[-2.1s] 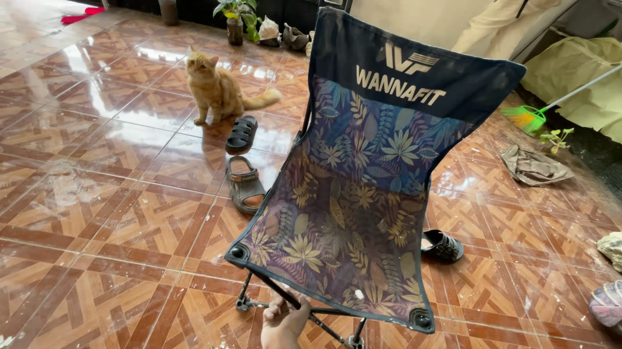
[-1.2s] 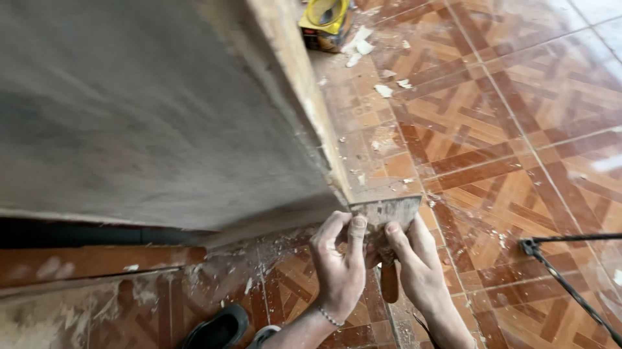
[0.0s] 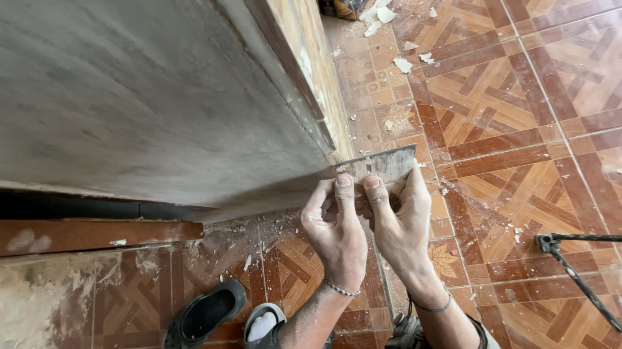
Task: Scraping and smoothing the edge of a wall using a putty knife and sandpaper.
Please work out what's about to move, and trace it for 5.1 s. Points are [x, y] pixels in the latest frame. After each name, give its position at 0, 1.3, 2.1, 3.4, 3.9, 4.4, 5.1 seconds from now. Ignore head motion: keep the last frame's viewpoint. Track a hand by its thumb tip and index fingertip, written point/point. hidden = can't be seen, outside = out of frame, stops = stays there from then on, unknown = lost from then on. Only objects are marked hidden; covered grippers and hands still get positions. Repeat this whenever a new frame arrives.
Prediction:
metal putty knife with wooden handle: [376, 177] [371, 167] [371, 170] [371, 162] [369, 167] [374, 161] [376, 164]

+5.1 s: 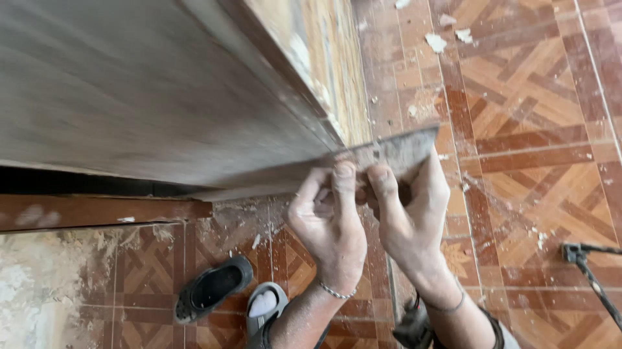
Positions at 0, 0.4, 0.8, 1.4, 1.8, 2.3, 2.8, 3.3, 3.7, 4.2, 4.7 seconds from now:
metal putty knife with wooden handle: [387, 161] [386, 155] [389, 165] [381, 177] [386, 180] [386, 179] [385, 180] [382, 193] [380, 183] [379, 176] [384, 184]
left hand: [346, 171]/[357, 180] [346, 167]/[358, 171] [352, 169]/[362, 181] [355, 181]/[366, 191] [352, 179]/[363, 191] [354, 179]/[363, 194] [351, 179]/[360, 193] [344, 189]/[352, 196] [348, 181]/[355, 187] stops
right hand: [377, 168]/[389, 159] [377, 163]/[388, 151] [383, 170]/[393, 162] [378, 182]/[387, 176] [380, 183]/[392, 174] [381, 181]/[394, 168] [378, 182]/[389, 173] [377, 196]/[389, 181] [375, 185]/[387, 172] [375, 181]/[384, 172] [375, 187]/[391, 175]

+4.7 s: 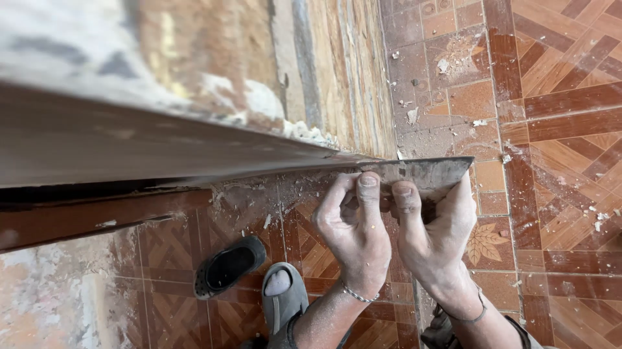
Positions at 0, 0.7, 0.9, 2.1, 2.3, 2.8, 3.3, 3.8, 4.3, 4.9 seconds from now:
metal putty knife with wooden handle: [413, 178] [418, 183] [416, 183] [408, 181] [400, 174] [415, 180] [410, 187] [402, 178] [406, 179] [411, 184]
left hand: [369, 177]/[379, 186] [371, 174]/[384, 190] [367, 174]/[382, 188] [364, 180]/[376, 181] [361, 180]/[374, 184] [371, 176]/[381, 193] [367, 178]/[376, 194] [355, 184]/[374, 194] [361, 176]/[375, 194] [365, 175]/[375, 197]
right hand: [401, 183]/[422, 165] [404, 185]/[429, 167] [403, 182]/[430, 163] [399, 183]/[416, 168] [397, 181]/[407, 167] [403, 187]/[407, 164] [398, 193]/[412, 173] [392, 179]/[415, 168] [400, 182]/[418, 167] [402, 183]/[422, 167]

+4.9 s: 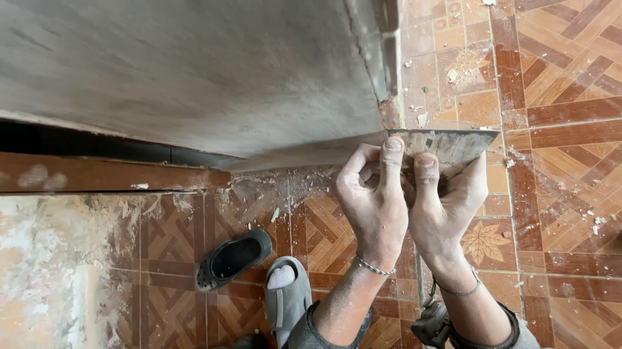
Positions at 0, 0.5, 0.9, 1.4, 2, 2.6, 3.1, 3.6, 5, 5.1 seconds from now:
metal putty knife with wooden handle: [435, 150] [431, 140] [437, 149] [436, 148] [435, 151] [437, 149] [436, 152] [436, 151] [442, 139] [445, 136]
left hand: [394, 140]/[400, 163] [383, 138]/[394, 159] [392, 141]/[399, 164] [395, 140]/[401, 165] [396, 141]/[400, 169] [397, 139]/[402, 164] [401, 140]/[403, 163] [398, 139]/[402, 160] [398, 125]/[403, 151] [398, 124]/[404, 147]

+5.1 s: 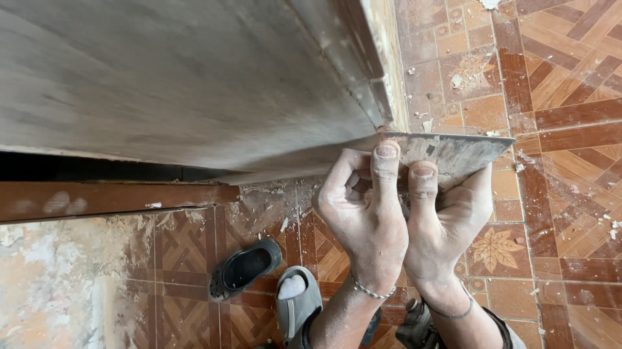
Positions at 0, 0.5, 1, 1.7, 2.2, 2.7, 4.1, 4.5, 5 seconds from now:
metal putty knife with wooden handle: [439, 157] [424, 162] [437, 154] [436, 158] [449, 157] [458, 141] [405, 152] [404, 152] [399, 151]
left hand: [388, 148]/[396, 169] [378, 152]/[388, 176] [382, 147]/[393, 168] [388, 146]/[398, 168] [404, 156]/[408, 161] [395, 163]/[400, 161] [373, 166]/[378, 170] [375, 172]/[383, 171] [369, 169]/[379, 171]
right hand: [425, 164]/[443, 146] [413, 169]/[435, 147] [424, 161]/[448, 138] [425, 160]/[442, 140] [443, 160]/[454, 144] [450, 142]/[454, 131] [402, 152]/[408, 154] [396, 156]/[426, 157] [397, 150]/[427, 157]

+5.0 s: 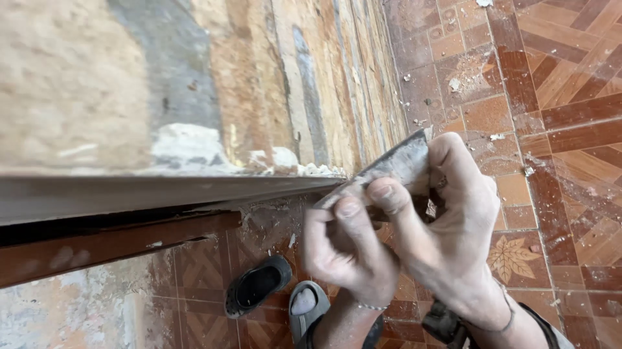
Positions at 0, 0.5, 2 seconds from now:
metal putty knife with wooden handle: [384, 176] [396, 176] [429, 193]
left hand: [354, 197]/[367, 195] [358, 191]/[369, 196] [385, 187]/[393, 195]
right hand: [382, 176]/[413, 183] [392, 172]/[427, 183] [414, 192]/[432, 173]

